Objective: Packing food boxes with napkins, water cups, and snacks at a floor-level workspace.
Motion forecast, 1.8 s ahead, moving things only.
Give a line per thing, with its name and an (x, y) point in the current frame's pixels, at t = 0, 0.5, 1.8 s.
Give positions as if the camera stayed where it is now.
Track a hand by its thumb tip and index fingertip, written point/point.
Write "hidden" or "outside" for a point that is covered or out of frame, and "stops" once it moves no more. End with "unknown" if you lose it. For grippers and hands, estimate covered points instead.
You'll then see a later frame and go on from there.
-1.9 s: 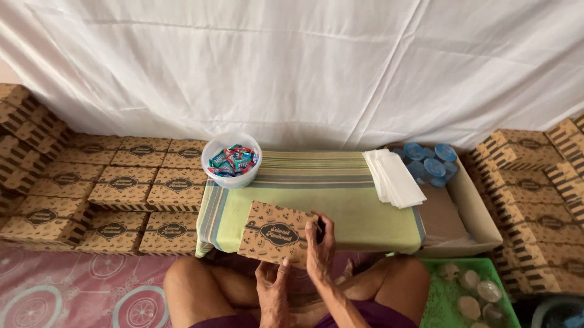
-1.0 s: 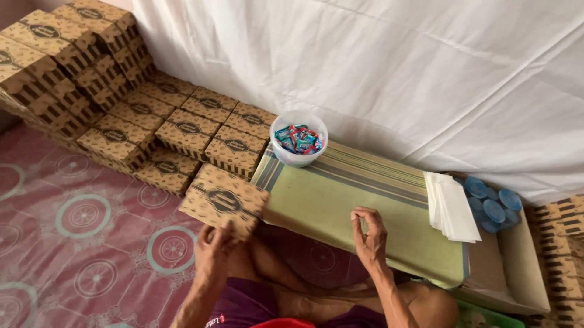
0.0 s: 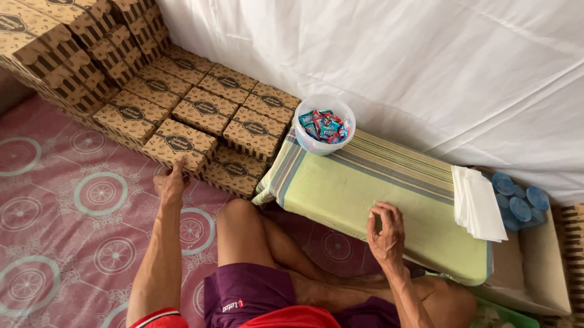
brown printed cardboard food box: (180, 147) (180, 143) (224, 148)
left hand: (182, 159)/(181, 167) (183, 152)/(179, 169) (348, 188)/(353, 172)
right hand: (371, 217)/(372, 210) (371, 216)/(371, 213) (384, 222)/(389, 218)

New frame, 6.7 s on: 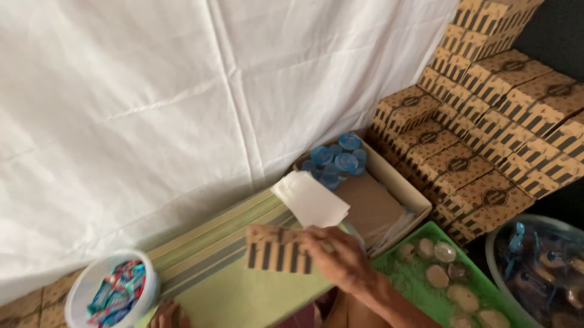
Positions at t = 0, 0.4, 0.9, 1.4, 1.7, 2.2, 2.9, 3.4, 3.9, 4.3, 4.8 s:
brown printed cardboard food box: (281, 250) (222, 282) (219, 283) (224, 276) (222, 276) (220, 274) (226, 271) (232, 281) (232, 278) (235, 284) (235, 284)
left hand: (184, 308)/(177, 302) (175, 321)/(169, 312) outside/(184, 300) (222, 324)/(192, 285) (220, 322)/(193, 286) (218, 317)/(188, 284) (215, 309)/(198, 298) outside/(254, 320) outside/(222, 325) outside/(203, 306) (219, 327)/(205, 307)
right hand: (312, 244)/(306, 234) outside (262, 268)/(262, 252) (259, 285)/(261, 255) (259, 286)/(262, 259) (262, 278)/(262, 253) (256, 291)/(260, 254) (239, 255)/(234, 241) (256, 254)/(256, 223) (272, 296)/(269, 256) (272, 295)/(270, 256)

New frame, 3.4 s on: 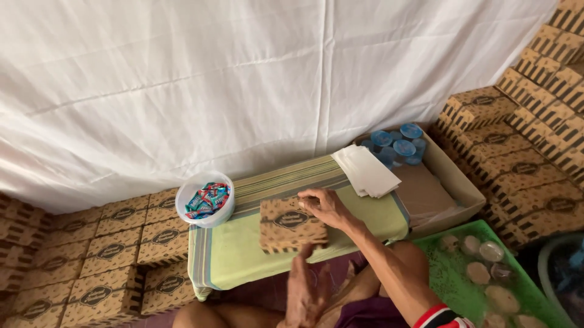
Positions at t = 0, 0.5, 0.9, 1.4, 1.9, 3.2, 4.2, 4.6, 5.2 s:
brown printed cardboard food box: (292, 224) (294, 218) (294, 225) (294, 226) (297, 226) (290, 210) (291, 213) (290, 214) (283, 214)
left hand: (325, 270)/(310, 247) (286, 255)/(286, 244) (280, 264)/(272, 229) (279, 251)/(274, 228) (281, 246)/(270, 220) (249, 194)/(247, 189) (249, 192)/(257, 175) (251, 195)/(256, 179) (248, 192)/(252, 179)
right hand: (302, 205)/(300, 195) (320, 201)/(322, 182) (322, 244)/(327, 211) (322, 244)/(327, 212) (331, 229)/(329, 227) (326, 227)/(324, 219) (328, 227)/(323, 220) (364, 191)/(363, 186) (360, 181)/(364, 181)

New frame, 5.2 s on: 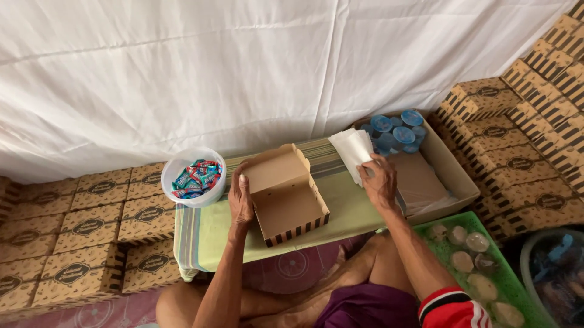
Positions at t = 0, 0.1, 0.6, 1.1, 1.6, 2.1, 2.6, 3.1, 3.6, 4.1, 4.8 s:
brown printed cardboard food box: (284, 196) (283, 197) (280, 195) (278, 196) (278, 195) (284, 196) (273, 180) stops
white paper napkin: (355, 153) (354, 154) (353, 155) (353, 154) (355, 154) (374, 140) (384, 158) (299, 225) (297, 235) (294, 241) (297, 226)
left hand: (243, 171)/(247, 157) (243, 171)/(247, 157) (242, 172)/(247, 158) (242, 172)/(246, 158) (240, 172)/(245, 159) (239, 174)/(237, 158) (247, 198)/(234, 185) (291, 231)/(290, 235) (282, 242)/(287, 238) (249, 234)/(281, 217) (276, 245)/(284, 236)
right hand: (358, 166)/(362, 166) (359, 166)/(362, 166) (362, 161)/(366, 162) (359, 166)/(363, 168) (366, 164)/(364, 160) (387, 159)/(388, 151) (392, 174)/(391, 169) (321, 242)/(315, 234) (320, 240)/(316, 240) (316, 237)/(313, 236) (331, 215)/(327, 217)

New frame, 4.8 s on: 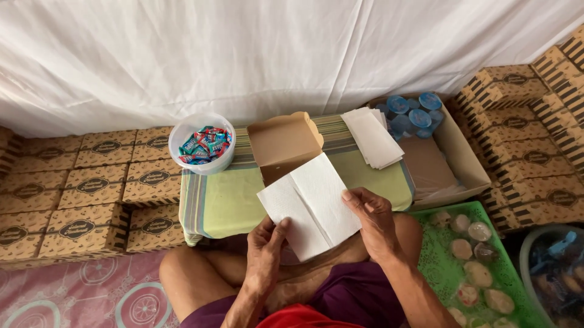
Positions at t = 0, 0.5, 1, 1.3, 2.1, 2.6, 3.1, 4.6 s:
white paper napkin: (309, 206) (304, 180) (296, 160) (296, 178) (305, 178) (303, 171) (301, 169) (302, 181)
left hand: (287, 224)/(294, 215) (278, 193)/(280, 199) (276, 159)/(279, 165) (247, 136)/(280, 151) (292, 158)/(298, 154) (288, 158)/(286, 160) (287, 152)/(287, 153) (281, 168)/(279, 170)
right hand: (345, 198)/(341, 200) (340, 186)/(343, 188) (338, 167)/(331, 166) (321, 191)/(314, 190) (316, 197)/(307, 193) (318, 189)/(311, 186) (318, 182)/(311, 182) (310, 200)/(314, 203)

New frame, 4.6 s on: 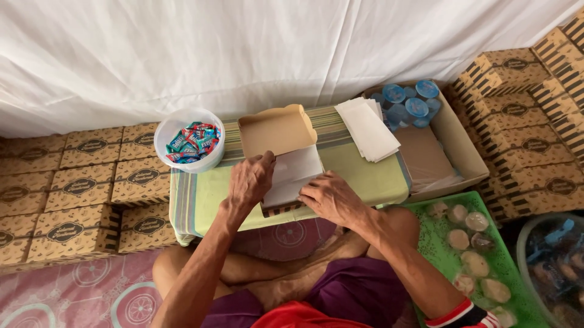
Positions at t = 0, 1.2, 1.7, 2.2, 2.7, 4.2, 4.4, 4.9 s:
left hand: (271, 163)/(269, 165) (286, 206)/(284, 209) (291, 206)/(287, 205) (290, 201)/(289, 200) (290, 203)/(291, 207) (295, 206)/(297, 195) (267, 197)/(272, 183) (265, 195)/(267, 187)
right hand: (302, 196)/(306, 199) (301, 204)/(301, 198) (304, 177)/(304, 173) (302, 193)/(308, 190) (310, 206)/(307, 198) (312, 207)/(308, 199) (345, 203)/(345, 195) (422, 196)/(427, 186)

